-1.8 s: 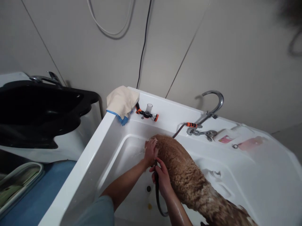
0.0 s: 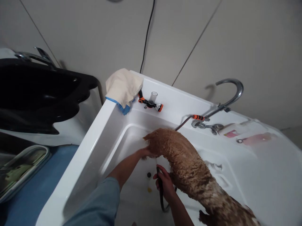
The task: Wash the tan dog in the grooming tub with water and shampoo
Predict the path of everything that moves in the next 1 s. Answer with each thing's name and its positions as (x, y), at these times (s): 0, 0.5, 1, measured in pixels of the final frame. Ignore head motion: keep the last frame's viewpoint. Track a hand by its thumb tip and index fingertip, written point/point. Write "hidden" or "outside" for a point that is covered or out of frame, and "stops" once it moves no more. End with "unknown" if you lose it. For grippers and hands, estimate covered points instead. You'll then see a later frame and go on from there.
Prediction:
black spray nozzle with hose: (159, 173) (153, 178) (151, 179)
right hand: (157, 171)/(157, 166) (152, 177)/(150, 171) (149, 184)/(146, 177)

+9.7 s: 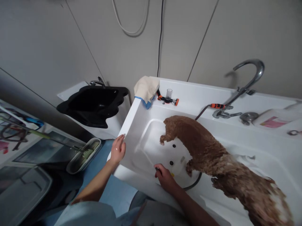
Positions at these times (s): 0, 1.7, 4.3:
black spray nozzle with hose: (158, 170) (176, 157) (171, 156)
left hand: (125, 142)/(126, 137) (168, 116)/(170, 118) (166, 132)/(165, 133)
right hand: (158, 170)/(153, 168) (177, 157)/(176, 155) (169, 154)/(170, 153)

